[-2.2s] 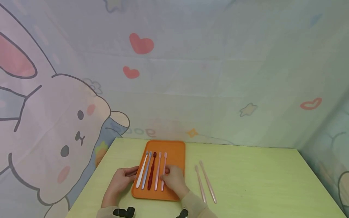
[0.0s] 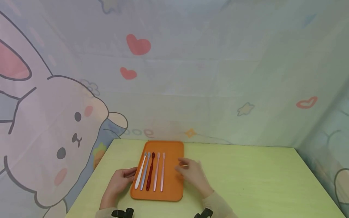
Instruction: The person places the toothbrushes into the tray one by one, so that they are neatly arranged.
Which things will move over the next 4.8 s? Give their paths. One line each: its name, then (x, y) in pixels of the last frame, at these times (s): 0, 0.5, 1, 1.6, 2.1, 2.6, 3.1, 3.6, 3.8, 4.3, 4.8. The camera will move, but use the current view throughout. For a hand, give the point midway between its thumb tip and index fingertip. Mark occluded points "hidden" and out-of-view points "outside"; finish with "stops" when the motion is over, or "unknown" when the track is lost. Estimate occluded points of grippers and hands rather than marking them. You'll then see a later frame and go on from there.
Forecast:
right hand: (176, 159) (195, 160) (207, 172) (205, 174) (204, 174) (204, 174) (204, 175) (205, 176) (206, 176) (206, 176) (203, 171)

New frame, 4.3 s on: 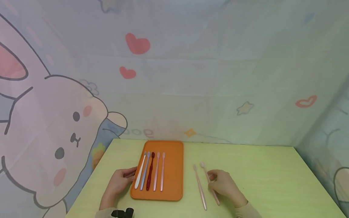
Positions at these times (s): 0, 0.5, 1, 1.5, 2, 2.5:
pink toothbrush: (210, 183) (207, 181) (196, 178) (184, 175) (174, 174) (170, 173)
right hand: (206, 175) (203, 171) (192, 169) (182, 168) (173, 167) (169, 166)

